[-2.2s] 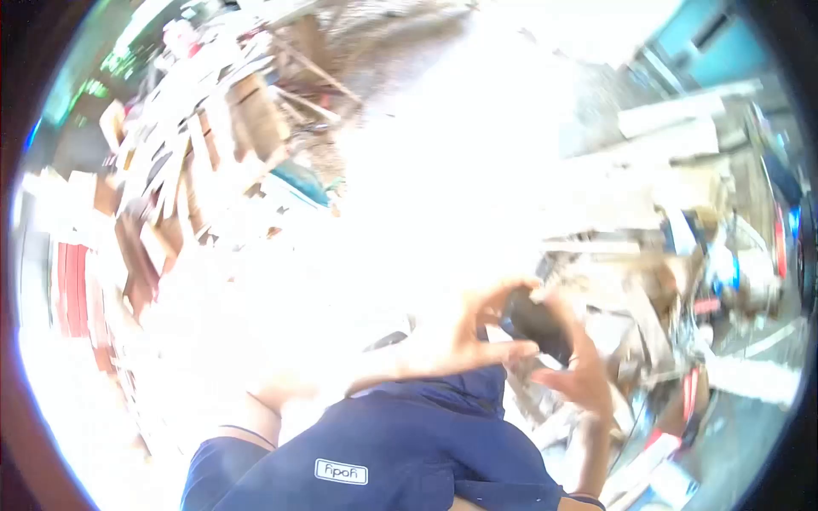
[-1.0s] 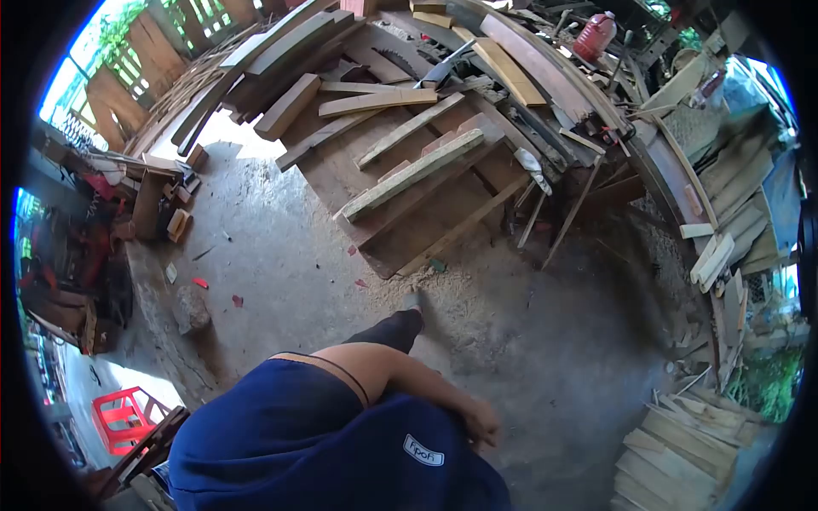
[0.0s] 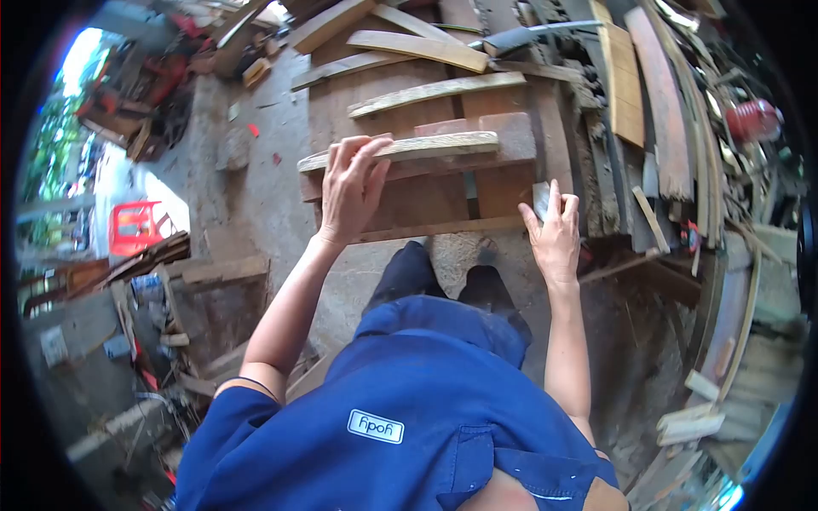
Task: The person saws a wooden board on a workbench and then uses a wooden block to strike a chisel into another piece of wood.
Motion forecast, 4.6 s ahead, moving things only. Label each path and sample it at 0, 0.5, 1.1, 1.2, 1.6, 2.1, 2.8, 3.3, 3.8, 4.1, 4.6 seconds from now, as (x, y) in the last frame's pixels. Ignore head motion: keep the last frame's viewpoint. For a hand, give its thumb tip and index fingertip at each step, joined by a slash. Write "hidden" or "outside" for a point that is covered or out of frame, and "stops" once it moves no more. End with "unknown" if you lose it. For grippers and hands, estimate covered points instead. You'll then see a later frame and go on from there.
narrow hand saw with cloth-wrapped handle: (544, 204) (551, 217) (477, 139) (479, 140) (476, 146) (472, 124) (469, 122) (467, 112) (474, 137) (476, 143) (463, 107)
left hand: (387, 167)/(389, 147) (383, 169)/(378, 140) (457, 147)/(458, 130) (457, 147)/(458, 132) (458, 141)/(460, 129) stops
right hand: (536, 206)/(559, 186) (542, 217)/(541, 213) (478, 192)/(487, 197) (478, 195)/(486, 199) (476, 198)/(484, 203) (480, 184)/(486, 184) (480, 182)/(485, 182) (476, 171)/(484, 169) (480, 190)/(486, 189) (481, 194)/(488, 192) (479, 168)/(484, 167)

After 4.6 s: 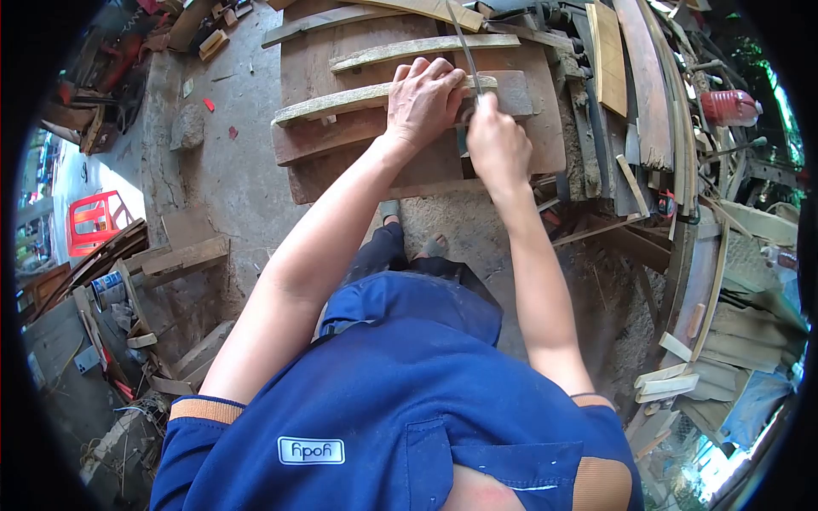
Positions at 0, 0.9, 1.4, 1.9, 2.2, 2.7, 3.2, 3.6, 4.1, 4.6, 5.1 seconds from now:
narrow hand saw with cloth-wrapped handle: (469, 57) (471, 64) (470, 63) (467, 56) (467, 54) (473, 77) (472, 72) (468, 61) (468, 59) (477, 89) (466, 57)
right hand: (487, 119)/(490, 119) (484, 123)/(490, 125) (485, 122)/(491, 123) (485, 117)/(489, 117) (481, 105)/(487, 107) (487, 132)/(491, 131) (488, 128)/(493, 129) (487, 121)/(491, 121) (485, 118)/(490, 120) (489, 136)/(493, 136) (485, 113)/(489, 114)

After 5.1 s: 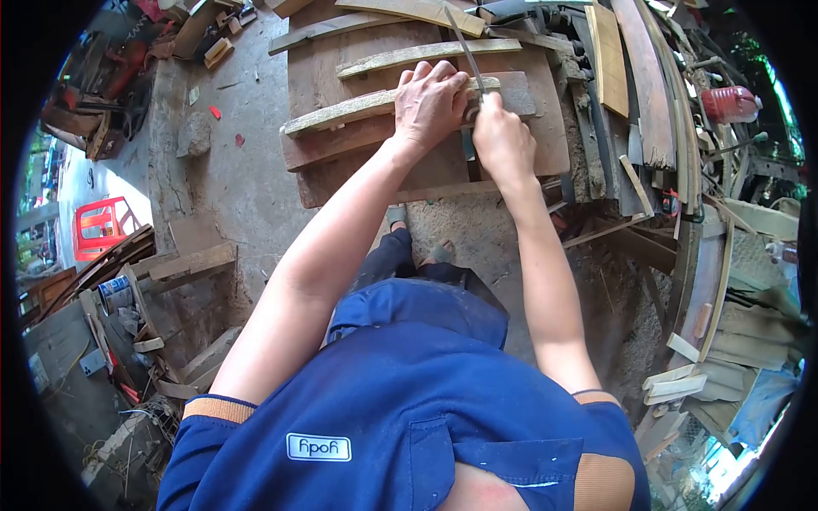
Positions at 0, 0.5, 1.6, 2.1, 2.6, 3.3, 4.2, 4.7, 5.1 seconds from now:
narrow hand saw with cloth-wrapped handle: (472, 61) (475, 70) (530, 33) (491, 101) (498, 89) (519, 103) (488, 78) (493, 85) (488, 74)
left hand: (468, 92)/(465, 80) (465, 92)/(465, 80) (463, 87)/(460, 76) (409, 98)/(401, 88) (413, 86)/(408, 80) (424, 106)/(430, 86) (478, 65)/(465, 69) (472, 58)/(459, 63) (469, 62)/(456, 63)
right hand: (491, 116)/(495, 117) (492, 127)/(496, 126) (526, 96)/(532, 101) (496, 162)/(501, 165) (504, 151)/(505, 156) (519, 160)/(519, 167) (499, 133)/(507, 137) (504, 132)/(507, 136) (503, 126)/(502, 127)

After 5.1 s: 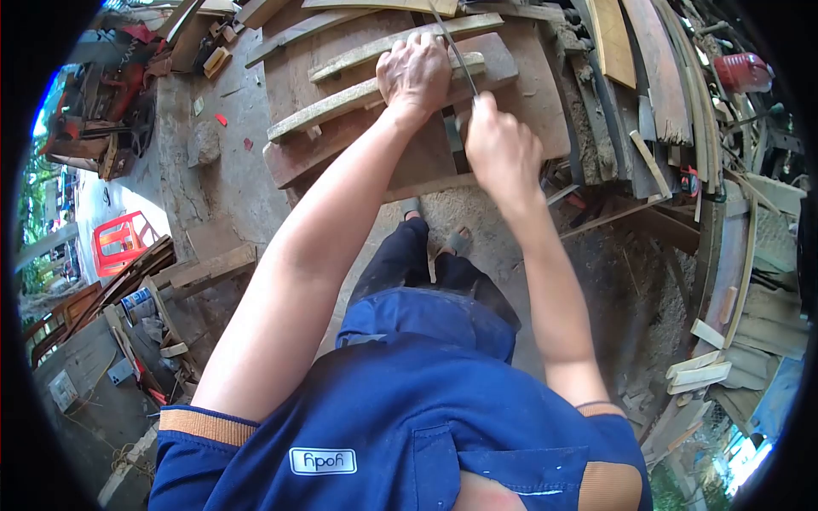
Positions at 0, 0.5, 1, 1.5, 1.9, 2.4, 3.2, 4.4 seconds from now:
narrow hand saw with cloth-wrapped handle: (459, 56) (451, 40) (469, 78) (450, 38) (448, 36) (461, 58) (464, 66) (448, 29)
right hand: (482, 112)/(483, 113) (475, 91)/(479, 92) (487, 128)/(491, 128) (477, 97)/(480, 98) (477, 92)/(479, 91) (485, 113)/(487, 112) (486, 123)/(489, 123) (478, 89)/(480, 90)

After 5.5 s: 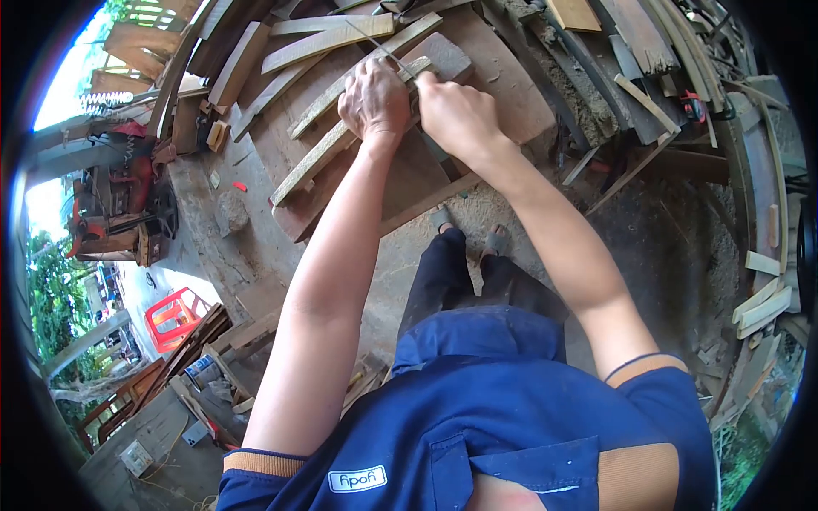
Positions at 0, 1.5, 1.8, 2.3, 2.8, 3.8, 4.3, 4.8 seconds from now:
narrow hand saw with cloth-wrapped handle: (389, 55) (387, 52) (408, 69) (377, 46) (399, 61) (369, 40) (394, 59) (374, 45)
right hand: (439, 100)/(441, 98) (437, 94)/(439, 94) (454, 117)/(457, 115) (431, 86)/(435, 85) (441, 98)/(445, 95) (424, 80)/(427, 79) (432, 92)/(437, 90) (427, 85)/(432, 83)

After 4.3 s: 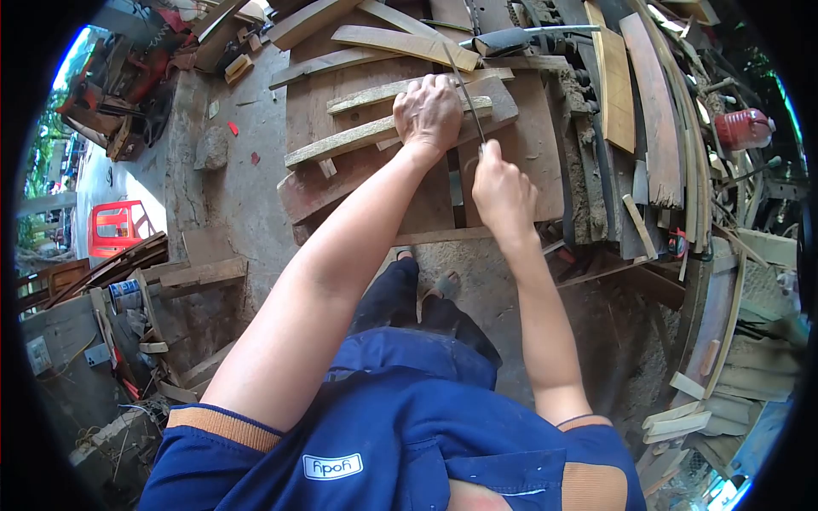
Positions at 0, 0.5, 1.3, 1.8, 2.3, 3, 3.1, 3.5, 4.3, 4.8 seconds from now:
narrow hand saw with cloth-wrapped handle: (469, 102) (458, 79) (459, 73) (472, 108) (454, 70) (550, 174) (548, 190) (526, 173) (406, 112) (422, 106)
left hand: (449, 88)/(443, 89) (449, 94)/(443, 91) (451, 91)/(446, 90) (453, 85)/(444, 91) (451, 91)/(445, 89) (436, 86)/(428, 82) (416, 114)/(410, 103) (400, 138)/(400, 119) (393, 137)/(392, 118) (395, 136)/(390, 126)
right hand: (485, 148)/(488, 147) (483, 139)/(486, 138) (480, 128)/(483, 128) (486, 155)/(489, 153) (481, 121)/(482, 121) (533, 240)/(528, 244) (530, 252)/(524, 257) (516, 241)/(511, 245) (426, 170)/(438, 177) (438, 165)/(450, 172)

